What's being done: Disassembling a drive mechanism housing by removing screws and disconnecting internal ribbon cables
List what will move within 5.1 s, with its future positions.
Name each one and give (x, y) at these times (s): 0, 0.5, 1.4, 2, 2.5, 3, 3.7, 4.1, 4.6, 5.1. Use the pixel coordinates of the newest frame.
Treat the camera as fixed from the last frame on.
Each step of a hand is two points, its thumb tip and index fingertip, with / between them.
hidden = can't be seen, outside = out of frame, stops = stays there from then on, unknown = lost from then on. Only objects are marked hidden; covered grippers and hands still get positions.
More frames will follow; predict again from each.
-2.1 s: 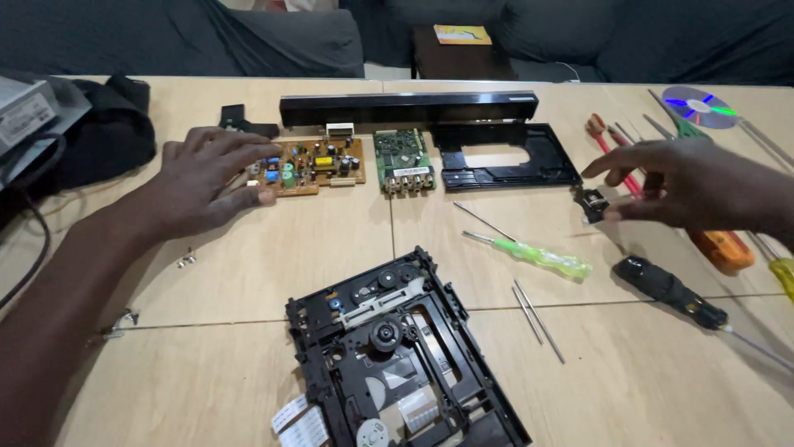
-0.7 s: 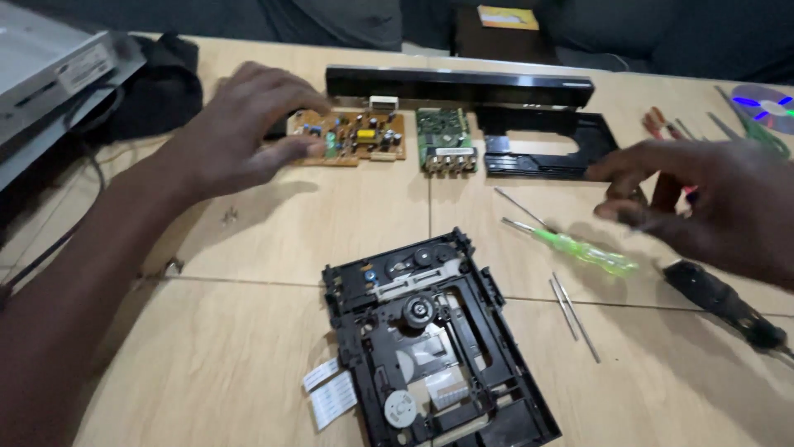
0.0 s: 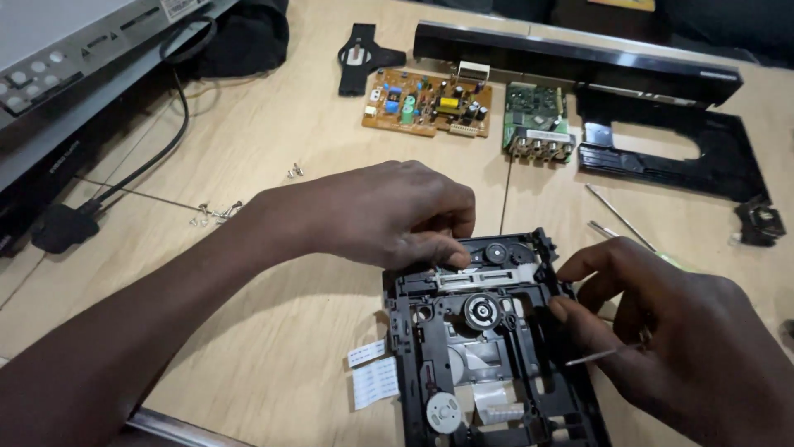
black disc drive mechanism: (486, 348) (481, 349) (481, 355) (485, 362) (478, 363) (478, 367) (483, 353) (484, 358) (486, 359) (464, 347)
long metal needle tool: (598, 355) (589, 364) (602, 370) (614, 371) (644, 434) outside hidden hidden hidden hidden
left hand: (463, 261)/(445, 245) (488, 262)/(487, 241) (483, 344)/(497, 310) (482, 345)/(493, 312) (477, 345)/(481, 311) (470, 343)/(485, 306) (458, 329)/(487, 299) (462, 331)/(490, 300) (468, 327)/(502, 296) (484, 255)/(501, 226)
right hand: (560, 315)/(568, 293) (557, 307)/(592, 328) (566, 306)/(593, 337) (562, 318)/(592, 338) (571, 326)/(598, 337) (549, 360)/(557, 351) (436, 416)/(429, 379) (471, 431)/(453, 387) outside/(507, 434) (624, 438)/(566, 400)

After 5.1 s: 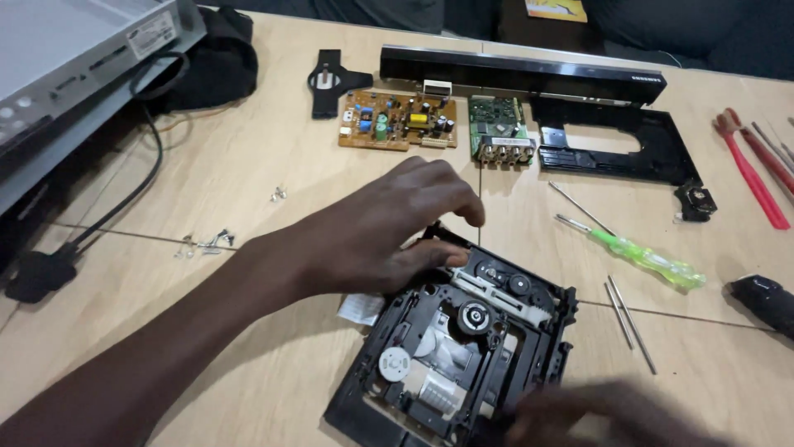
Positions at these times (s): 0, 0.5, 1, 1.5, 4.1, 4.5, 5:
black disc drive mechanism: (454, 348) (446, 355) (422, 359) (423, 362) (422, 259) (448, 208) (435, 205)
long metal needle tool: hidden (647, 409) (648, 407) (649, 404) hidden (589, 83) (570, 58)
left hand: (463, 259)/(475, 232) (444, 263)/(463, 218) (449, 275)/(471, 247) (451, 277)/(477, 252) (342, 97)/(450, 201) (298, 59)/(380, 127) (252, 40)/(377, 128)
right hand: (604, 409)/(551, 384) (594, 317)/(561, 306) (573, 367)/(551, 356) (566, 383)/(530, 374) (496, 203)/(522, 255) (504, 127)/(511, 175) (494, 104)/(495, 152)

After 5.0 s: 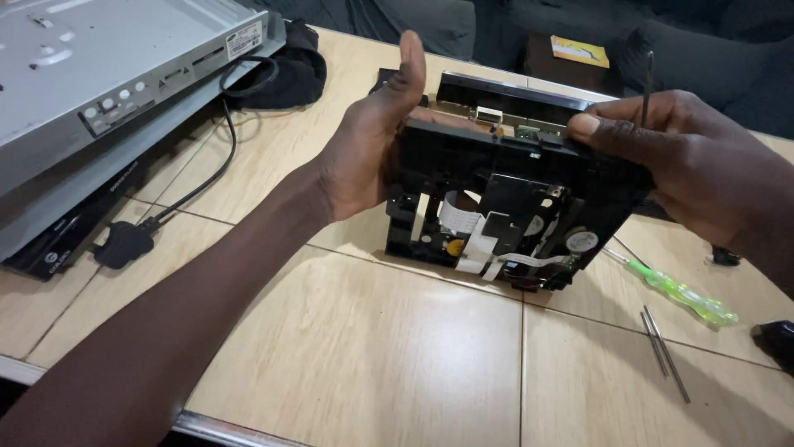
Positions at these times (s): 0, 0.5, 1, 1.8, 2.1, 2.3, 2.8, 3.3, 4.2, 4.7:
black disc drive mechanism: (511, 209) (506, 203) (506, 199) (505, 204) (502, 203) (494, 204) (488, 188) (491, 192) (496, 207) (495, 217)
long metal needle tool: (646, 93) (638, 79) (627, 73) (612, 75) (596, 76) (597, 77) hidden hidden (681, 251) (674, 259)
left hand: (401, 49)/(473, 135) (403, 49)/(497, 134) (398, 57)/(422, 42) (465, 117)/(484, 157) (469, 111)/(470, 157) (464, 105)/(477, 136) (442, 89)/(461, 96) (451, 93)/(468, 105) (464, 97)/(478, 111) (461, 107)/(469, 115)
right hand: (570, 126)/(562, 169) (567, 115)/(545, 144) (566, 109)/(549, 136) (557, 112)/(555, 145) (557, 104)/(544, 136) (567, 90)/(555, 134) (607, 174)/(604, 189) (606, 204)/(598, 211) (613, 233)/(611, 226) (607, 240)/(601, 233)

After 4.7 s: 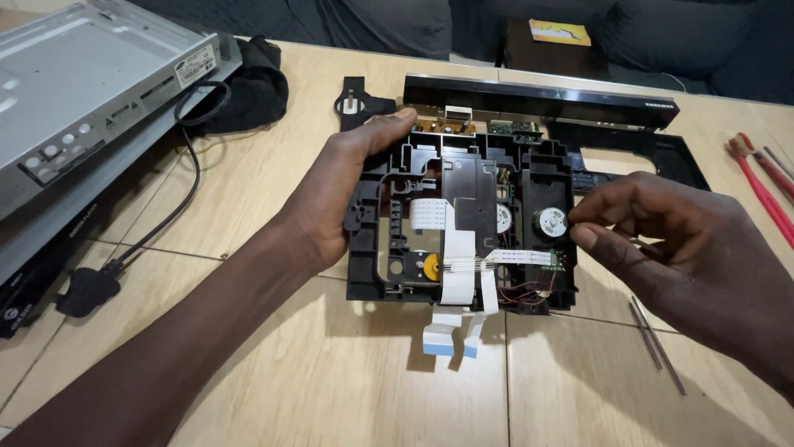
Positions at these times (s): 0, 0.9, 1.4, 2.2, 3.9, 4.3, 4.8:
black disc drive mechanism: (462, 223) (458, 223) (446, 237) (442, 236) (566, 266) stops
long metal needle tool: (650, 250) (610, 328) (489, 255) (486, 255) (786, 207) (769, 222) (769, 227)
left hand: (409, 115)/(422, 121) (418, 96)/(407, 139) (426, 105)/(416, 159) (430, 111)/(404, 168) (489, 235)/(455, 160) (489, 230)/(484, 223) (479, 227)/(476, 231)
right hand: (579, 236)/(575, 228) (528, 246)/(522, 223) (460, 232)/(447, 223) (453, 247)/(458, 234) (678, 202)/(647, 170) (661, 212)/(630, 187) (659, 214)/(625, 190)

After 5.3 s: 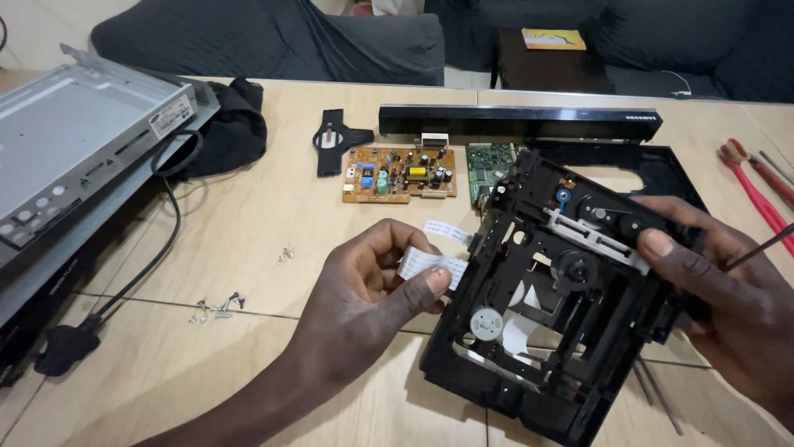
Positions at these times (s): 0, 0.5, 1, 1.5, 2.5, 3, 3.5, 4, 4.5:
black disc drive mechanism: (556, 298) (584, 331) (544, 243) (526, 301) (524, 315) (513, 308) (507, 309) (511, 318) (515, 321)
long metal needle tool: (759, 247) (786, 235) outside (632, 360) (602, 357) (576, 341) (556, 329) (518, 368) (512, 359)
left hand: (446, 279)/(435, 264) (493, 411)/(508, 303) (502, 326)/(467, 337) (467, 276)/(489, 310) (448, 257)/(474, 290) (437, 251)/(477, 294) (443, 260)/(474, 293) (459, 269)/(489, 310) (462, 273)/(481, 320)
right hand: (648, 239)/(616, 216) (659, 234)/(651, 250) (737, 245)/(652, 241) (560, 317)/(531, 270) (524, 313)/(518, 310) (632, 306)/(563, 287) (555, 338)/(524, 312) (536, 357)/(509, 346) (528, 354)/(525, 329)

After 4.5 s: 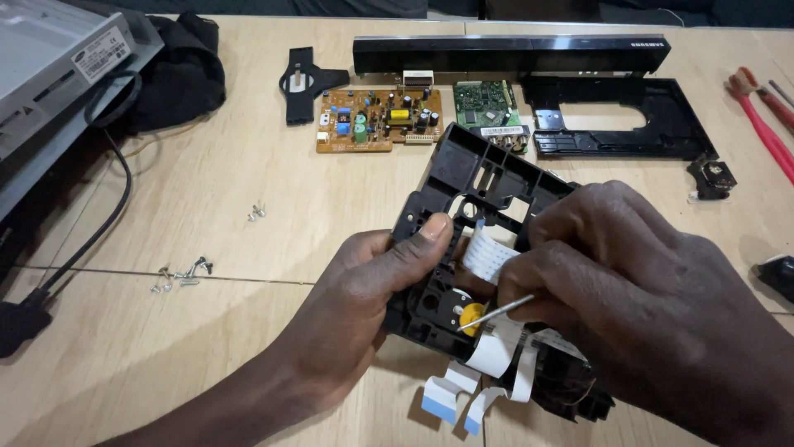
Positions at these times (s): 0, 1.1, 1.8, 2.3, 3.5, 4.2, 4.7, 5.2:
long metal needle tool: (499, 312) (534, 315) (535, 311) (635, 283) (618, 241) (617, 248) (603, 259) (596, 251)
left hand: (442, 221)/(465, 272) (430, 217)/(466, 249) (430, 217)/(467, 247) (433, 216)/(468, 248) (431, 219)/(470, 251) (430, 218)/(466, 248) (430, 221)/(464, 258) (429, 219)/(450, 262)
right hand: (516, 305)/(512, 279) (603, 290)/(549, 289) (598, 283)/(548, 285) (676, 209)/(679, 223) (584, 244)/(595, 260) (593, 249)/(617, 251) (617, 232)/(636, 221) (605, 225)/(623, 217)

